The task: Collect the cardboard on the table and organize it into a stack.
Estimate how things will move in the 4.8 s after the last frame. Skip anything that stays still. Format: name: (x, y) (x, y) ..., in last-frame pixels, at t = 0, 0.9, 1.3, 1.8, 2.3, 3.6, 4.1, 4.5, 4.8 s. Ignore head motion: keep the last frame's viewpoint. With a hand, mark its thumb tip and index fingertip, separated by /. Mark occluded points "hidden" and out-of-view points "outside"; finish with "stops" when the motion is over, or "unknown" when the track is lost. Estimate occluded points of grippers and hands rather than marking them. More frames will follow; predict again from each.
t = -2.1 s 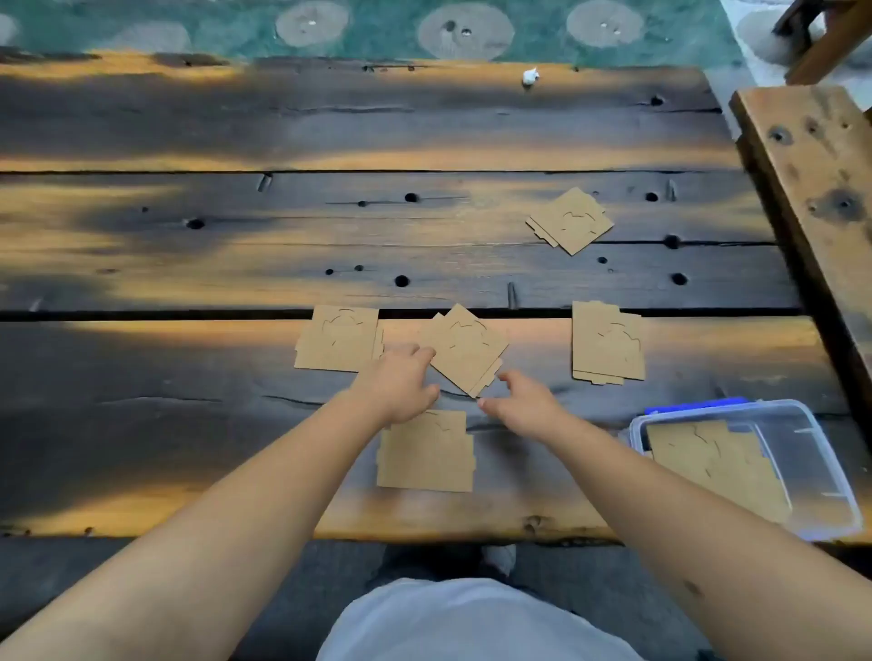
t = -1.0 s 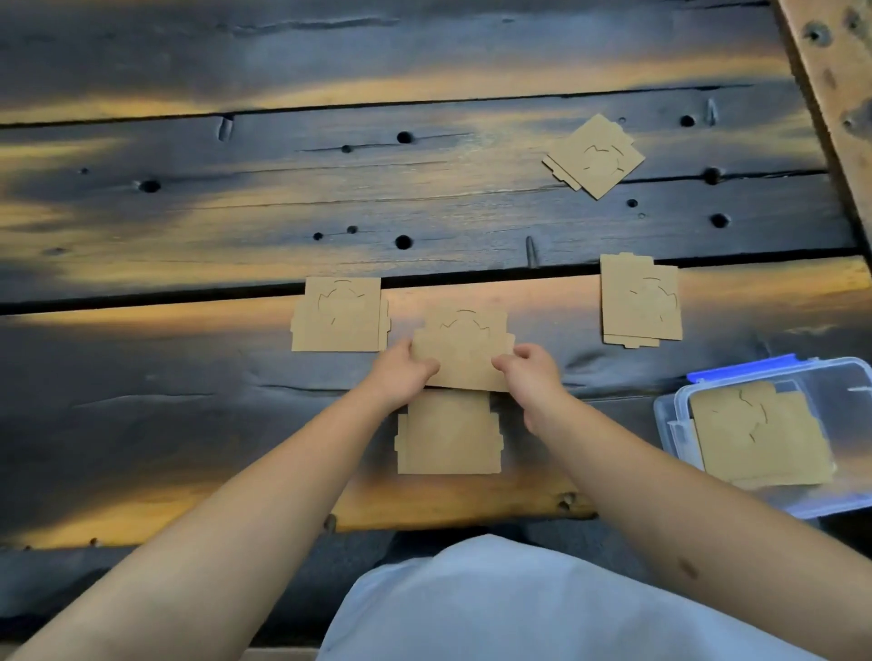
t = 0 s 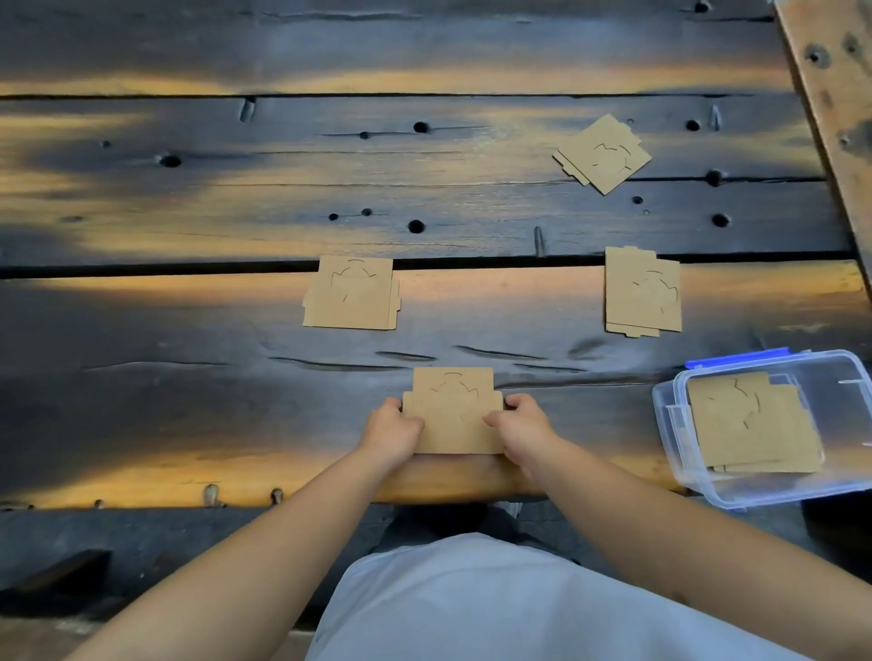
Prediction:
brown cardboard piece: (452, 409) (385, 362) (348, 312) (349, 296) (368, 308) (640, 293) (612, 287) (561, 255) (524, 239)
left hand: (414, 421)/(414, 414) (345, 365)/(339, 360) (311, 311)/(309, 301) (318, 304)/(311, 286) (336, 317)/(331, 296) (621, 249)/(639, 246) (586, 273)/(577, 248) (536, 258)/(517, 254) (503, 260)/(494, 236)
right hand: (487, 412)/(495, 405) (430, 356)/(427, 350) (388, 314)/(387, 306) (380, 299)/(386, 288) (401, 314)/(417, 298) (628, 321)/(624, 336) (610, 307)/(627, 318) (584, 266)/(587, 265) (558, 231)/(556, 240)

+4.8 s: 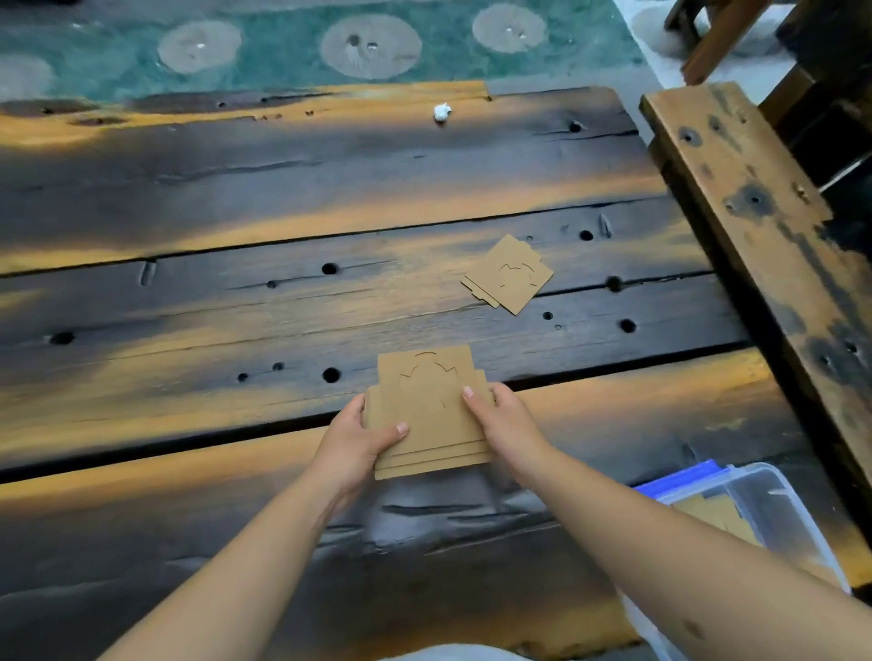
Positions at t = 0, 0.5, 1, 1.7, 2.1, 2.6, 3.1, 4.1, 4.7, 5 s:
brown cardboard piece: (428, 403) (398, 371) (398, 364) (399, 376) (375, 378) hidden hidden hidden hidden hidden
brown cardboard piece: (508, 274) (499, 268) (462, 295) (465, 321) (435, 371) (395, 441) (399, 471) (401, 450) stops
left hand: (408, 431)/(398, 401) (379, 393)/(368, 369) (379, 384)/(370, 360) (381, 397)/(373, 369) (383, 399)/(373, 372) (372, 466)/(367, 423) (356, 492)/(336, 440) (359, 469)/(352, 447) (370, 478)/(340, 427) (379, 486)/(348, 427)
right hand: (462, 388)/(464, 392) (482, 288)/(514, 268) (444, 329)/(446, 303) (468, 355)/(467, 292) (460, 414)/(424, 334) (409, 510)/(384, 390) (430, 479)/(445, 397) (429, 465)/(432, 440) (424, 462)/(434, 424) (407, 475)/(438, 411)

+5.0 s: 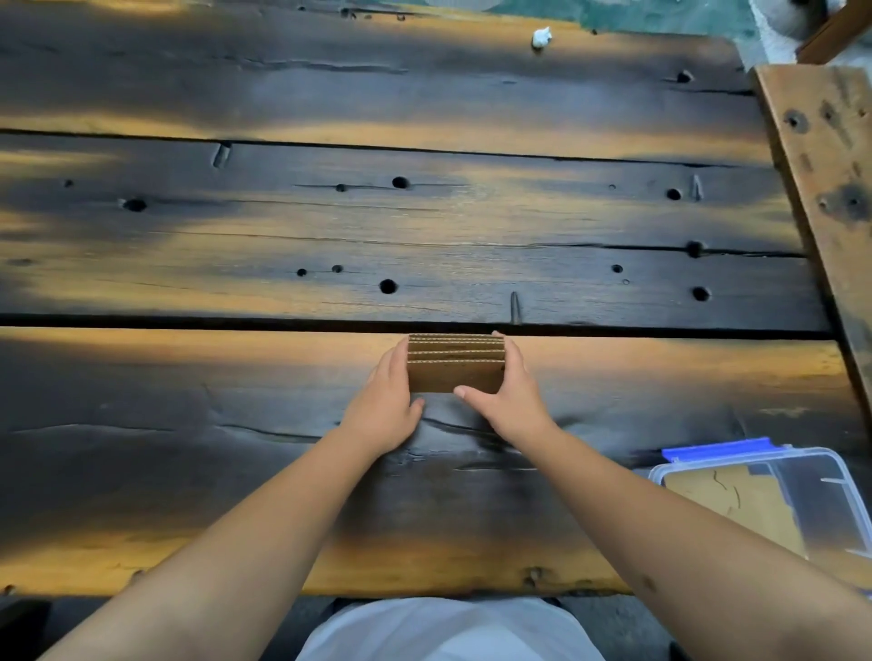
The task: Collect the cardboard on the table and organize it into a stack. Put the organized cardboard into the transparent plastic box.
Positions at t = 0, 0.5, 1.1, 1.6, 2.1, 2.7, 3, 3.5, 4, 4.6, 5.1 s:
brown cardboard piece: (456, 365) (454, 371) (456, 379) (440, 417) (470, 469) (717, 572) (813, 565) (770, 551) (761, 554) (750, 555) (750, 552)
left hand: (425, 395)/(404, 333) (422, 341)/(417, 361) (436, 370)/(413, 337) (406, 405)/(398, 375) (428, 434)/(427, 401) (645, 523)/(637, 480) (736, 540)/(701, 487) (735, 539)/(703, 511) (723, 521)/(677, 494) (707, 545)/(662, 467) (718, 527)/(683, 486)
right hand: (456, 389)/(494, 337) (487, 348)/(479, 351) (474, 389)/(473, 364) (474, 398)/(479, 371) (511, 446)/(526, 422) (716, 545)/(724, 522) (798, 539)/(822, 507) (755, 521)/(768, 503) (747, 535)/(779, 483) (731, 559)/(741, 521) (733, 545)/(728, 487)

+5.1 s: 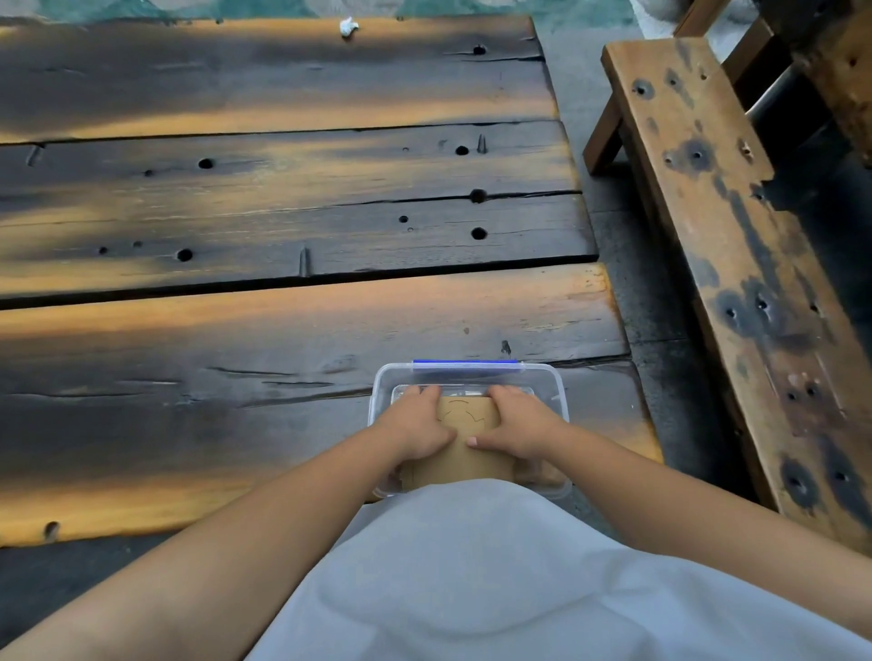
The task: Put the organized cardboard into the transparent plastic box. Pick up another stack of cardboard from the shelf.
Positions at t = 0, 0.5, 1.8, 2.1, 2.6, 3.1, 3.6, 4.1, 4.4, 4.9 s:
brown cardboard piece: (461, 439) (459, 438) (438, 452) (438, 452) hidden hidden hidden hidden hidden hidden
left hand: (450, 426)/(439, 399) (447, 415)/(434, 390) (437, 368)/(463, 246) (535, 502)/(626, 376) outside unknown
right hand: (463, 440)/(485, 396) (463, 428)/(483, 390) (438, 388)/(546, 316) (524, 513)/(697, 477) outside unknown

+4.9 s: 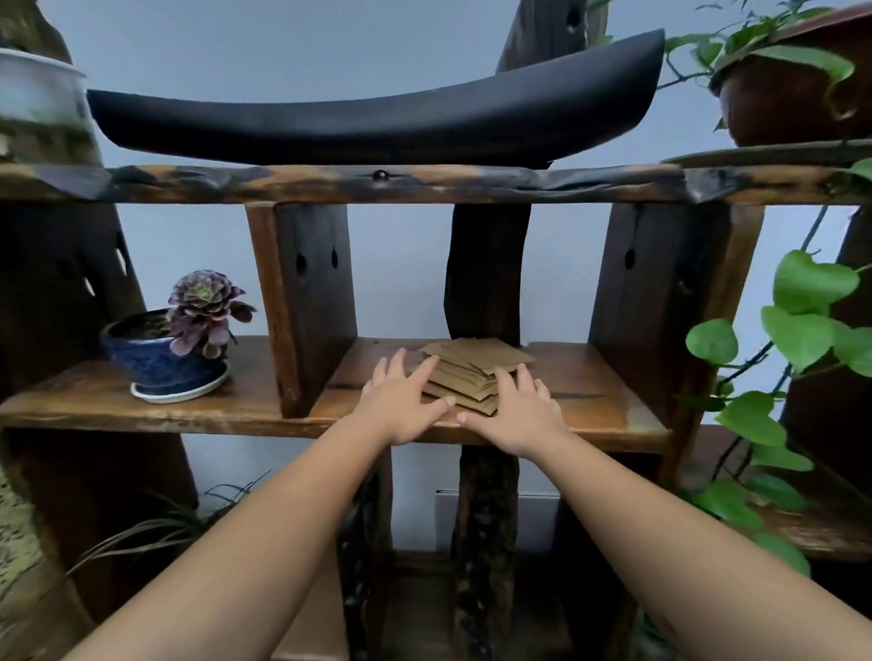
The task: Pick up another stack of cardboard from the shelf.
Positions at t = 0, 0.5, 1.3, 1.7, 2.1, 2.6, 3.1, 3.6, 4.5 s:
stack of brown cardboard pieces: (471, 372) (473, 366) (465, 369) (465, 366) (474, 345) (462, 317) (474, 348) (474, 355) (474, 355)
left hand: (452, 399)/(433, 355) (455, 362)/(434, 341) (450, 356)/(433, 357) (457, 352)/(434, 345) (452, 357)/(435, 326) (444, 341)/(410, 306) (449, 357)/(428, 314) (462, 341)/(436, 310) (455, 368)/(435, 327)
right hand: (456, 414)/(497, 367) (456, 402)/(480, 359) (485, 381)/(492, 380) (487, 366)/(493, 379) (487, 361)/(536, 336) (481, 339)/(506, 300) (485, 364)/(516, 313) (478, 355)/(517, 298) (485, 366)/(508, 334)

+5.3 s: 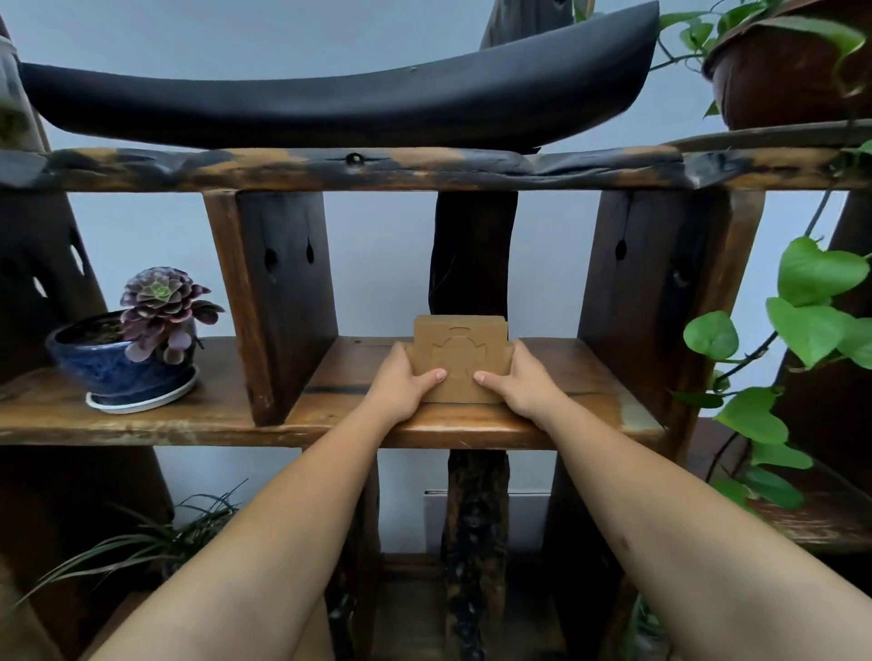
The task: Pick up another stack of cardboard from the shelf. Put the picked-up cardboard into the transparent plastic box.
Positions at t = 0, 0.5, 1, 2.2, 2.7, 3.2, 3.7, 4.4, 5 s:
stack of brown cardboard pieces: (461, 360) (467, 415) (508, 560) outside outside hidden hidden hidden hidden
left hand: (444, 368)/(420, 356) (450, 423)/(423, 397) (472, 588)/(450, 528) outside outside unknown
right hand: (472, 374)/(492, 352) (486, 432)/(500, 406) (538, 596)/(533, 547) outside outside unknown

